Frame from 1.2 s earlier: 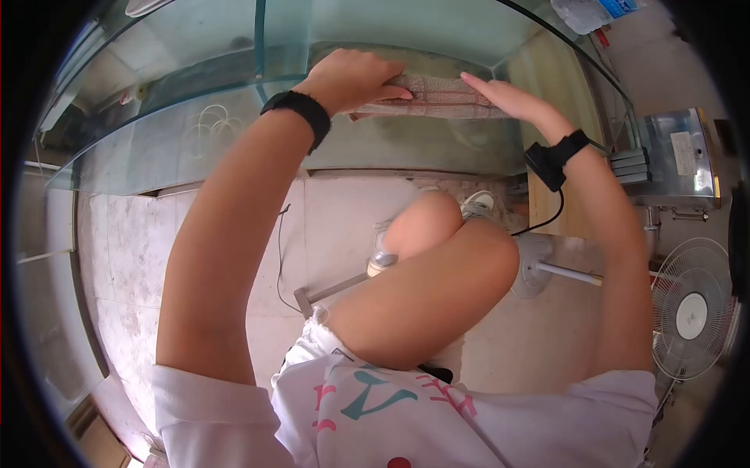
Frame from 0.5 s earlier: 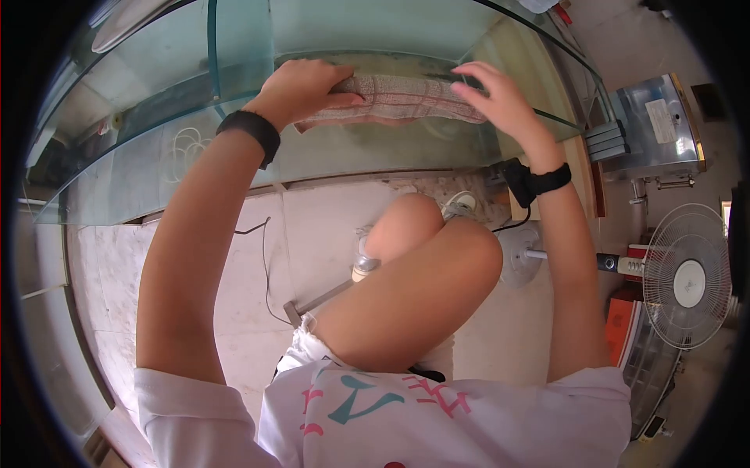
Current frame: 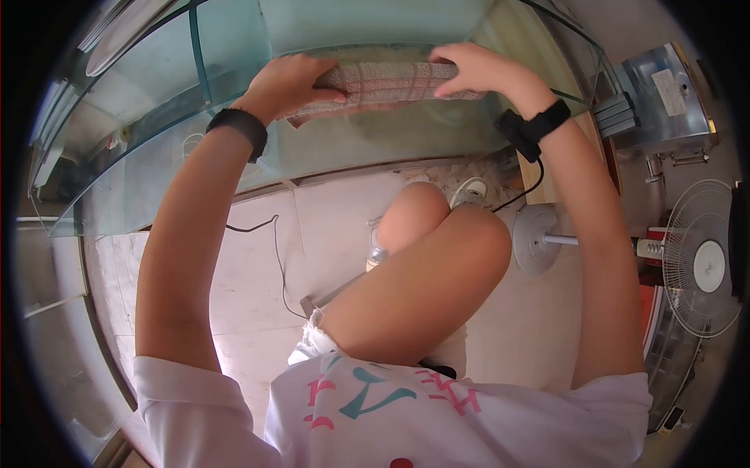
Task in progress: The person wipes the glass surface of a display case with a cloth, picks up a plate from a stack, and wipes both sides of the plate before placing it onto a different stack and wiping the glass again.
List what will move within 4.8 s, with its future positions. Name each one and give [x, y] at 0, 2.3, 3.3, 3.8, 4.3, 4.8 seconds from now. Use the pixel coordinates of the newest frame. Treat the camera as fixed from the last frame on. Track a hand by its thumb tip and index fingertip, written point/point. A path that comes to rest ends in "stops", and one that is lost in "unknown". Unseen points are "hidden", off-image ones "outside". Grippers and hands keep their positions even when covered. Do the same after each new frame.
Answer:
pinkish-gray checked cloth: [387, 85] [542, 117] [429, 84] [400, 84] [435, 82] [513, 92]
left hand: [342, 97]/[327, 77] [541, 100]/[534, 97] [399, 87]/[390, 67] [365, 91]/[351, 72] [404, 84]/[393, 66] [497, 93]/[489, 75]
right hand: [437, 90]/[434, 59] [557, 103]/[570, 92] [443, 104]/[456, 69] [444, 97]/[428, 64] [486, 91]/[464, 67] [540, 99]/[534, 80]

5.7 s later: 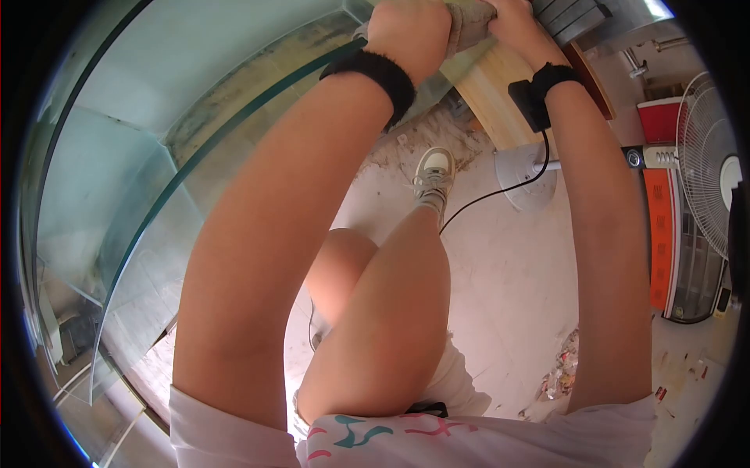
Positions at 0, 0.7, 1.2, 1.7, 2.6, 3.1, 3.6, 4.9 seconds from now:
pinkish-gray checked cloth: [465, 23] [482, 34] [477, 25] [435, 35] [150, 254] [164, 238] [164, 227] [138, 274]
left hand: [436, 38]/[429, 29] [455, 38]/[447, 35] [449, 26]/[439, 25] [407, 48]/[385, 34] [140, 277]/[118, 266] [130, 250]/[134, 237] [131, 237]/[131, 223] [136, 300]/[144, 278]
right hand: [487, 16]/[484, 7] [489, 17]/[489, 15] [495, 22]/[490, 14] [472, 24]/[469, 17] [173, 249]/[186, 191] [125, 245]/[155, 174] [133, 222]/[160, 178] [148, 230]/[142, 212]

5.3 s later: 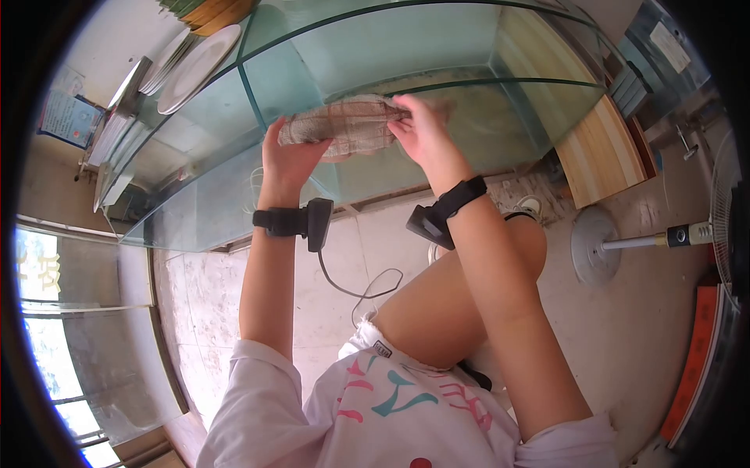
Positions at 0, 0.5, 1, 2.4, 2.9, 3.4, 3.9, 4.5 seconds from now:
pinkish-gray checked cloth: [354, 125] [363, 144] [366, 151] [382, 177] [389, 177] [383, 182] [355, 173] [362, 138]
left hand: [285, 115]/[319, 123] [335, 123]/[311, 113] [293, 120]/[329, 125] [313, 182]/[337, 171] [339, 182]/[356, 177] [347, 166]/[359, 165] [326, 161]/[325, 154] [335, 133]/[334, 122]
right hand: [398, 97]/[404, 102] [442, 76]/[416, 99] [451, 126]/[419, 131] [425, 160]/[415, 163] [426, 158]/[414, 150] [410, 166]/[405, 162] [404, 131]/[389, 126] [407, 117]/[405, 120]

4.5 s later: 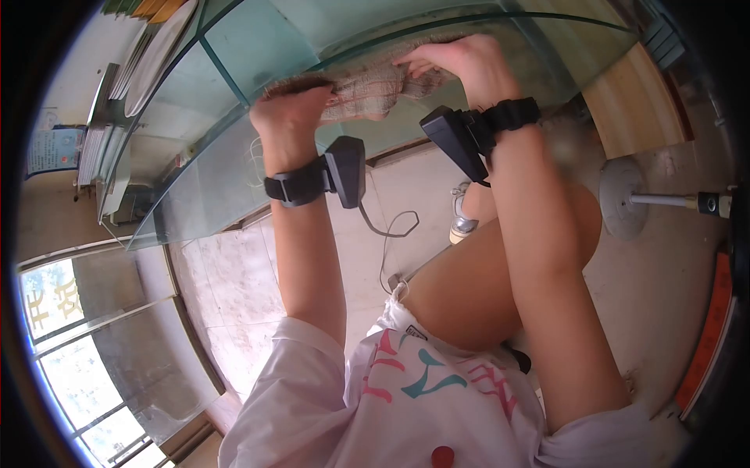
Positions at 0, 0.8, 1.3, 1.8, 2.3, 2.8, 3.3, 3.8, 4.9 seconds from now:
pinkish-gray checked cloth: [363, 91] [452, 116] [446, 120] [446, 87] [479, 63] [491, 73] [504, 75] [504, 96] [559, 45]
left hand: [328, 90]/[324, 77] [396, 101]/[410, 90] [397, 109]/[413, 99] [361, 78]/[394, 65] [384, 8]/[427, 17] [432, 8]/[472, 37] [478, 19]/[488, 45] [516, 80]/[509, 73] [548, 44]/[549, 51]
right hand: [419, 59]/[417, 63] [507, 88]/[488, 82] [494, 85]/[478, 75] [525, 39]/[508, 40] [545, 7]/[542, 33] [552, 19]/[549, 44] [565, 37]/[555, 59] [521, 70]/[526, 69] [618, 16]/[614, 30]

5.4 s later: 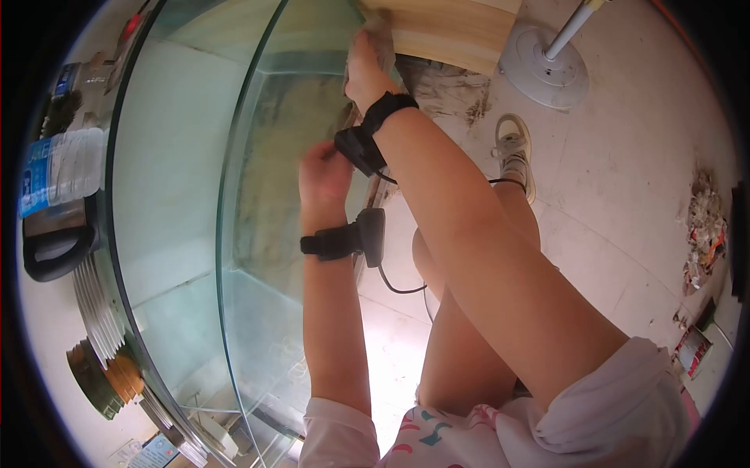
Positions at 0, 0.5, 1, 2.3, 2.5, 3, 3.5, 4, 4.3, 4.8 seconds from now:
pinkish-gray checked cloth: [350, 113] [359, 141] [305, 219] [239, 355] [240, 354] [244, 378] [241, 345] [238, 332] [241, 306] [249, 217]
left hand: [330, 144]/[342, 136] [348, 171]/[350, 173] [290, 286]/[289, 285] [251, 386]/[233, 383] [248, 385]/[238, 380] [254, 414]/[244, 406] [236, 361]/[232, 354] [239, 347]/[233, 352] [242, 316]/[232, 329] [250, 227]/[229, 248]
right hand: [358, 31]/[364, 42] [379, 95]/[365, 105] [313, 102]/[312, 126] [226, 315]/[225, 308] [235, 319]/[238, 313] [264, 337]/[250, 327] [223, 335]/[217, 314] [240, 303]/[215, 303] [247, 272]/[215, 282] [256, 160]/[220, 159]

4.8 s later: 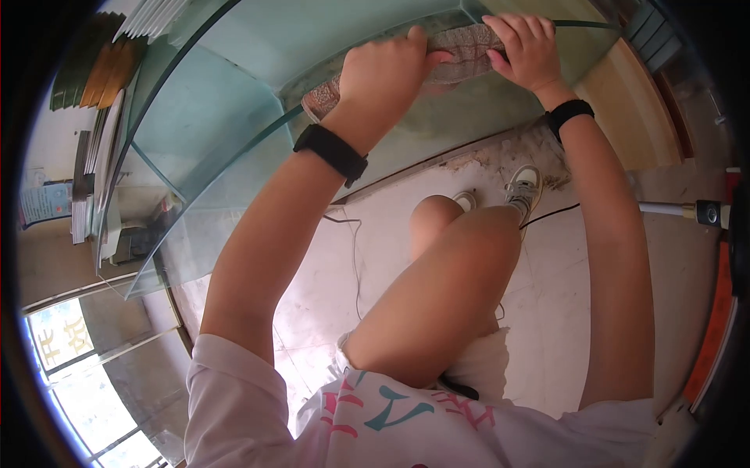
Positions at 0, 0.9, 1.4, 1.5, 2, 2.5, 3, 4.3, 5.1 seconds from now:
pinkish-gray checked cloth: [445, 61] [454, 55] [306, 121] [290, 127] [279, 133] [290, 125] [290, 125] [277, 130] [278, 126]
left hand: [448, 66]/[405, 56] [439, 63]/[418, 54] [286, 131]/[279, 121] [271, 146]/[266, 133] [248, 157]/[246, 146] [251, 156]/[245, 140] [255, 157]/[248, 138] [243, 174]/[233, 158] [257, 154]/[247, 139]
right hand: [488, 46]/[484, 17] [486, 52]/[483, 21] [359, 109]/[344, 70] [338, 122]/[318, 81] [326, 135]/[306, 83] [330, 109]/[321, 74] [340, 101]/[331, 72] [332, 95]/[317, 73] [315, 100]/[310, 75]

